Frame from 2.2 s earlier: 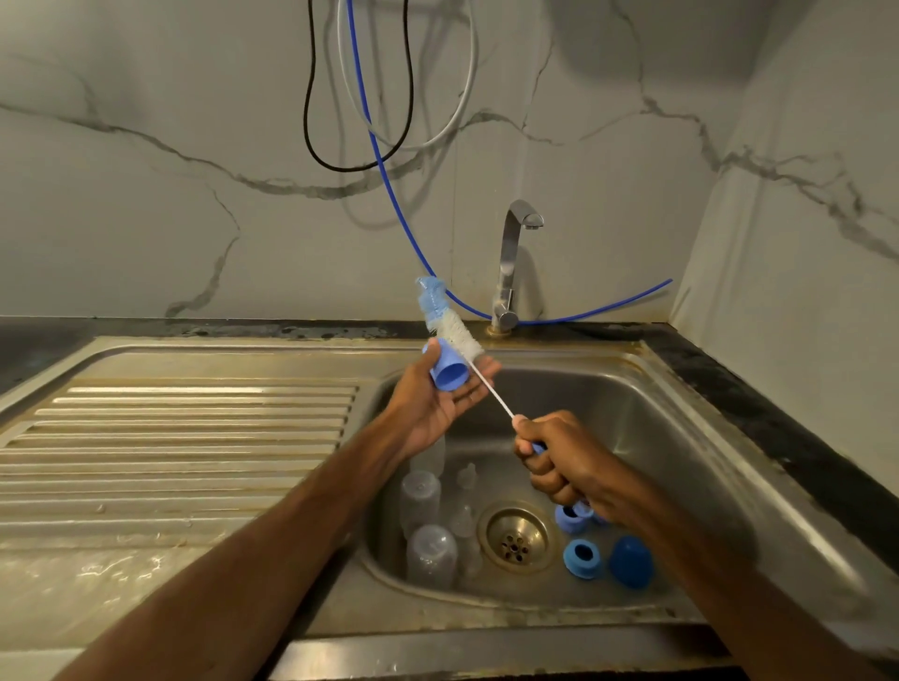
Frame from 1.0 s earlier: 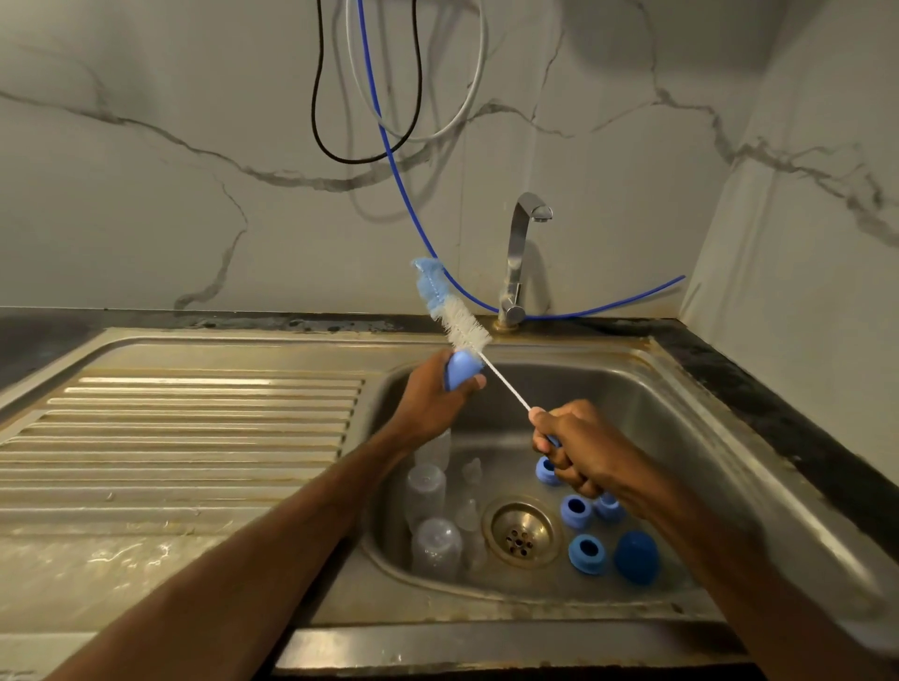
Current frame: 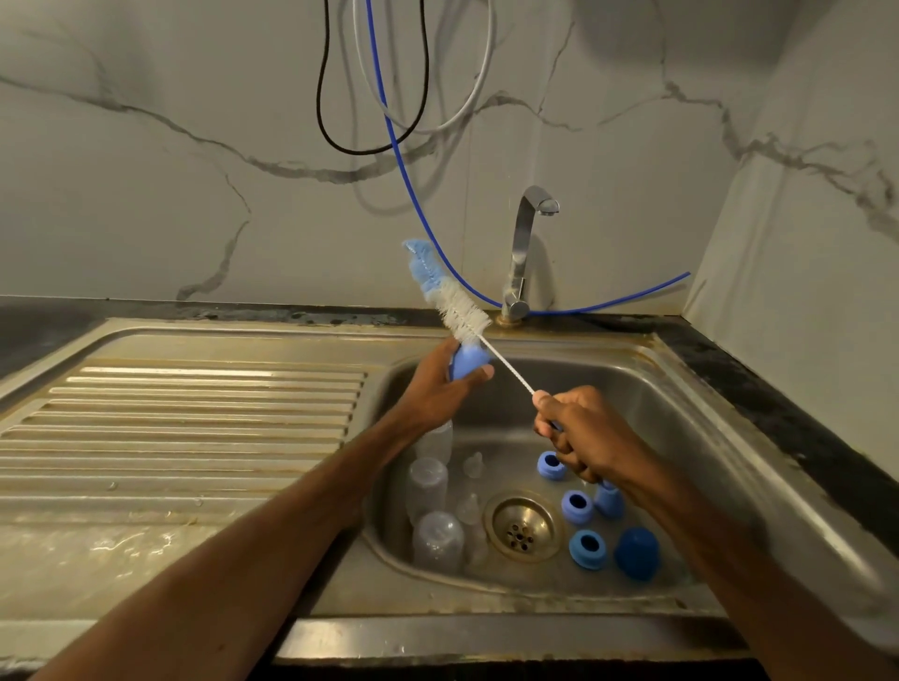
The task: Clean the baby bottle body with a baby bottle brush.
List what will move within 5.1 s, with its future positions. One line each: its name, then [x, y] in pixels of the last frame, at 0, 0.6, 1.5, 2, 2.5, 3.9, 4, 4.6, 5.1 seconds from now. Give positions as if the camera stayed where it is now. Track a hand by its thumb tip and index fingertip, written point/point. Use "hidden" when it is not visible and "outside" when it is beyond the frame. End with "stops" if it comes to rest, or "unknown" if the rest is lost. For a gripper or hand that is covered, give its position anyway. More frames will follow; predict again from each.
blue and white bottle brush: [492, 348] [499, 355] [497, 354] [486, 346] [474, 362] [518, 334] [525, 331] [651, 265] [664, 280]
light blue bottle cap: [469, 362] [464, 360] [435, 340] [440, 335] [419, 341] [493, 359] [499, 366] [564, 433] [589, 451]
left hand: [488, 368]/[474, 350] [482, 368]/[473, 355] [437, 321]/[451, 344] [451, 321]/[451, 331] [436, 323]/[429, 330] [512, 350]/[504, 352] [520, 361]/[510, 363] [570, 453]/[567, 412] [586, 463]/[588, 430]
right hand: [538, 391]/[546, 435] [544, 395]/[557, 436] [548, 395]/[555, 438] [528, 395]/[535, 440] [518, 409]/[530, 449] [548, 378]/[551, 417] [566, 373]/[568, 419] [678, 342]/[671, 383] [681, 350]/[671, 382]

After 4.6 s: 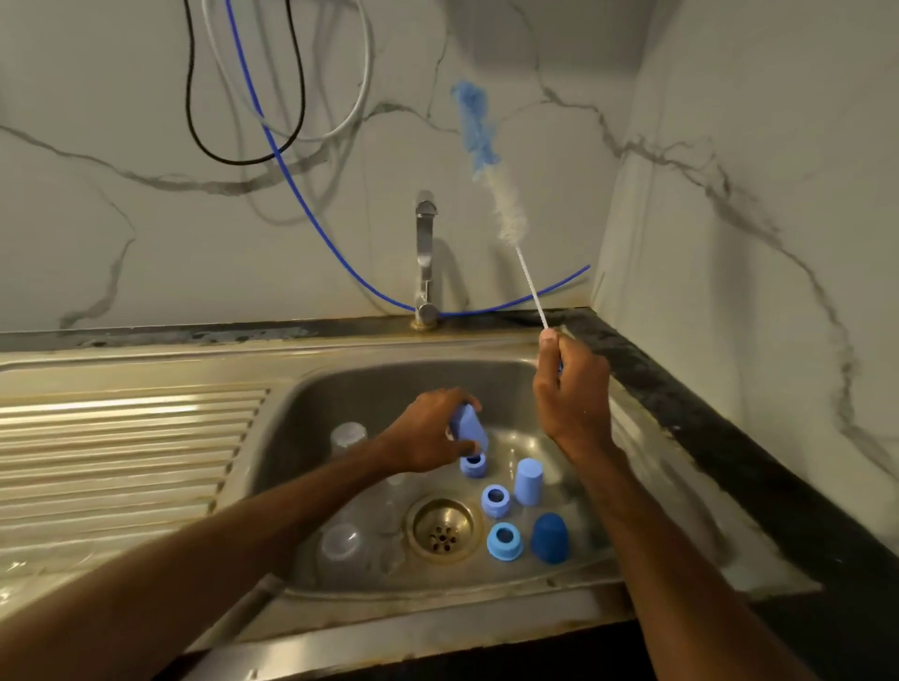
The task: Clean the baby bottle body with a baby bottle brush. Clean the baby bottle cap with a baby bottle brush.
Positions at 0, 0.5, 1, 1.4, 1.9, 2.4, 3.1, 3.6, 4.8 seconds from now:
blue and white bottle brush: [523, 260] [542, 273] [539, 279] [509, 264] [440, 289] [396, 343] [412, 348] [439, 363] [421, 389]
light blue bottle cap: [469, 428] [509, 443] [518, 444] [507, 449] stops
small clear baby bottle: [333, 494] [333, 494] [333, 494] [333, 494] [330, 499] [345, 460] [342, 356] [277, 341] [302, 349]
left hand: [477, 447]/[474, 408] [507, 455]/[509, 423] [514, 464]/[517, 427] [433, 431]/[440, 410] [380, 502]/[353, 453] [357, 463]/[334, 434] [324, 318]/[335, 334] [261, 320]/[280, 335] [301, 328]/[304, 343]
right hand: [553, 330]/[552, 370] [564, 338]/[557, 369] [560, 340]/[547, 365] [535, 332]/[537, 376] [485, 348]/[494, 393] [450, 380]/[462, 420] [465, 384]/[474, 417] [497, 405]/[502, 430] [499, 427]/[500, 423]

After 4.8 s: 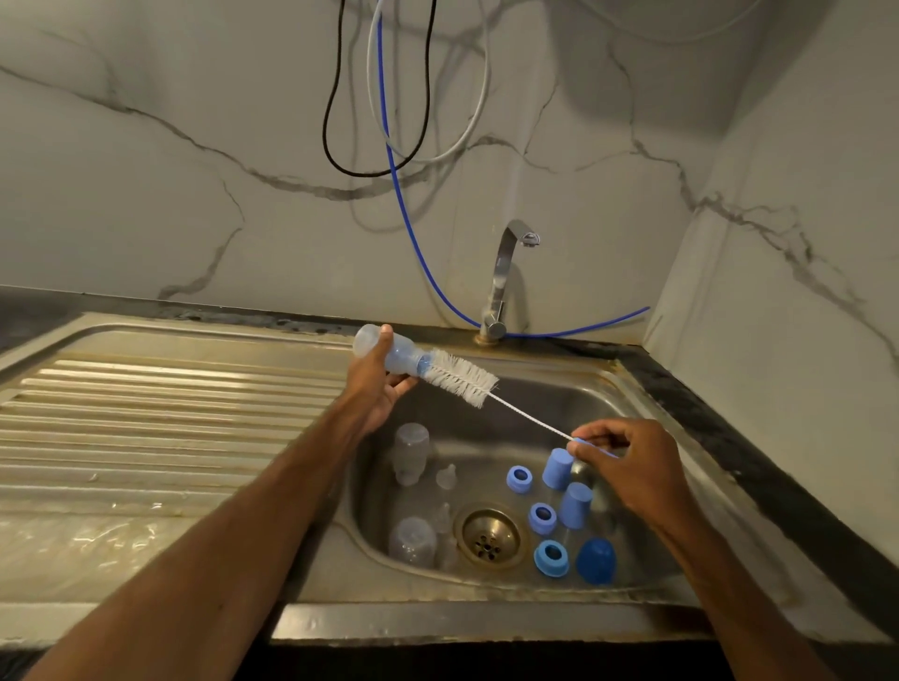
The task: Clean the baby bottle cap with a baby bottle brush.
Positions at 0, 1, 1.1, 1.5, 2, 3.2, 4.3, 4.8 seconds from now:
blue and white bottle brush: [501, 402] [497, 413] [500, 409] [494, 414] [494, 417] [502, 417] [491, 421] [481, 409]
small clear baby bottle: [389, 350] [395, 351] [397, 353] [394, 358] [393, 354] [341, 340] [377, 342] [390, 337]
left hand: [393, 330]/[386, 344] [400, 336]/[392, 349] [402, 336]/[396, 352] [399, 340]/[391, 355] [398, 338]/[388, 353] [340, 323]/[334, 342] [367, 323]/[398, 338] [373, 324]/[401, 335]
right hand: [573, 448]/[575, 444] [572, 448]/[572, 459] [573, 439]/[572, 479] [579, 441]/[577, 470] [571, 439]/[569, 477] [569, 447]/[577, 485] [556, 452]/[578, 496] [542, 448]/[573, 504]

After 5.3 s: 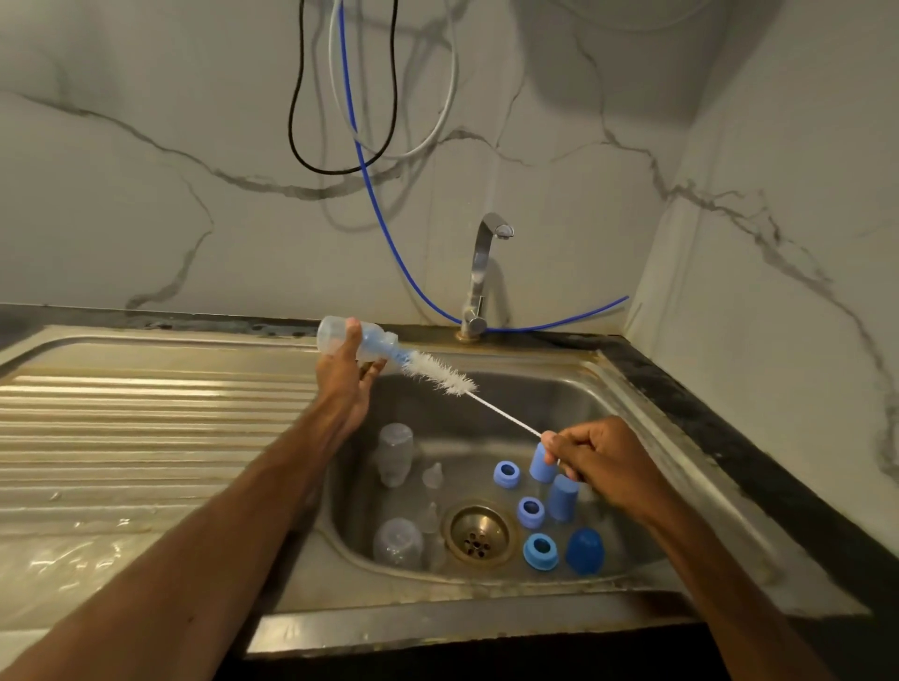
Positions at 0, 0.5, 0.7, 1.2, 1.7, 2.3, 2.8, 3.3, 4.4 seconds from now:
blue and white bottle brush: [479, 399] [489, 397] [483, 397] [484, 401] [481, 398] [483, 400] [493, 384] [502, 392] [467, 367]
small clear baby bottle: [355, 338] [364, 331] [376, 339] [377, 345] [359, 342] [387, 341] [396, 336] [328, 332] [437, 365]
left hand: [360, 326]/[358, 334] [369, 322]/[371, 326] [376, 328]/[378, 333] [376, 330]/[378, 339] [358, 328]/[362, 336] [389, 330]/[386, 338] [393, 322]/[395, 333] [329, 321]/[324, 327] [434, 342]/[436, 343]
right hand: [549, 434]/[551, 462] [560, 422]/[562, 461] [555, 426]/[559, 464] [550, 447]/[548, 443] [552, 430]/[554, 458] [554, 420]/[555, 464] [561, 421]/[565, 444] [567, 423]/[562, 458] [498, 421]/[516, 459]

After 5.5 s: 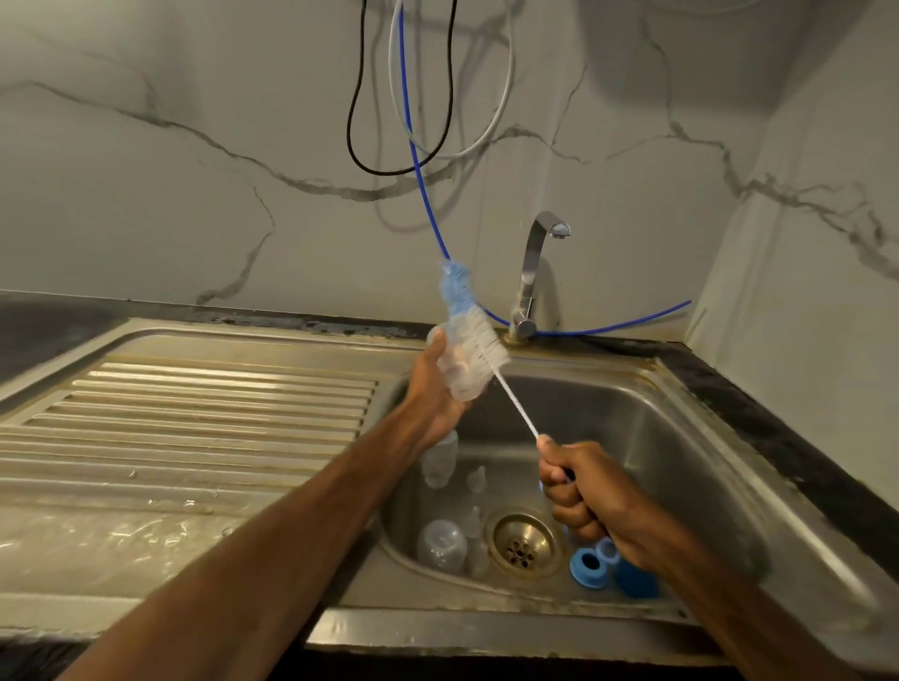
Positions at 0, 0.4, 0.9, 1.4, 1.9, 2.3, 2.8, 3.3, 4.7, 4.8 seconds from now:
blue and white bottle brush: [503, 382] [506, 368] [503, 386] [499, 386] [519, 371] [520, 367] [503, 388] [519, 365] [537, 368] [527, 377]
small clear baby bottle: [455, 364] [474, 368] [450, 357] [444, 352] [471, 357] [470, 351] [448, 357] [472, 353] [503, 375] [481, 368]
left hand: [443, 333]/[468, 340] [454, 348]/[478, 351] [450, 323]/[468, 334] [428, 322]/[461, 343] [448, 328]/[477, 343] [465, 325]/[482, 341] [439, 325]/[471, 338] [457, 331]/[480, 348] [514, 404]/[498, 347] [498, 394]/[481, 341]
right hand: [544, 437]/[565, 477] [543, 428]/[563, 468] [547, 443]/[570, 488] [541, 441]/[562, 482] [550, 428]/[565, 468] [552, 429]/[570, 471] [546, 444]/[565, 488] [550, 425]/[566, 463] [571, 421]/[587, 463] [565, 430]/[584, 473]

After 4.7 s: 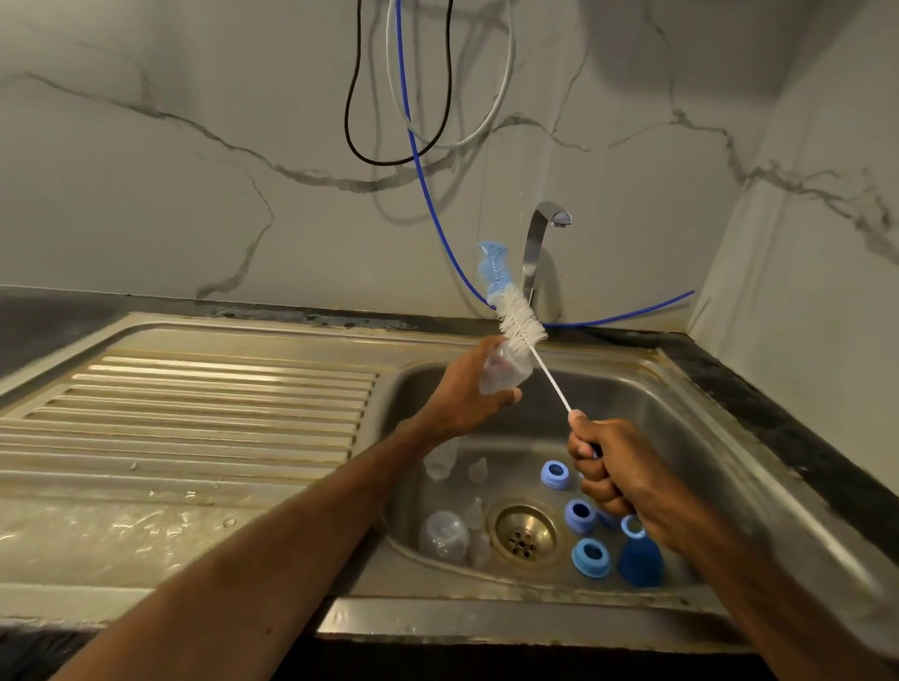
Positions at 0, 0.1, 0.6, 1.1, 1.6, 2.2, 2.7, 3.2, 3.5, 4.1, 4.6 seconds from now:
blue and white bottle brush: [538, 358] [528, 367] [520, 372] [518, 378] [524, 377] [530, 368] [521, 347] [525, 357] [534, 352] [530, 363] [518, 364]
small clear baby bottle: [504, 366] [482, 360] [477, 363] [468, 360] [463, 357] [487, 364] [487, 363] [487, 357] [493, 356] [491, 365] [444, 346]
left hand: [515, 395]/[499, 338] [499, 385]/[481, 332] [494, 386]/[475, 334] [489, 381]/[468, 335] [488, 379]/[470, 339] [505, 389]/[488, 343] [505, 384]/[482, 339] [500, 384]/[481, 338] [509, 382]/[493, 340] [516, 348]/[499, 351] [477, 333]/[467, 342]
right hand: [573, 412]/[589, 453] [567, 420]/[586, 463] [563, 424]/[582, 464] [560, 427]/[583, 467] [564, 426]/[582, 465] [569, 420]/[584, 459] [561, 387]/[572, 426] [561, 403]/[572, 454] [566, 400]/[580, 448] [567, 403]/[576, 446] [552, 408]/[561, 454]

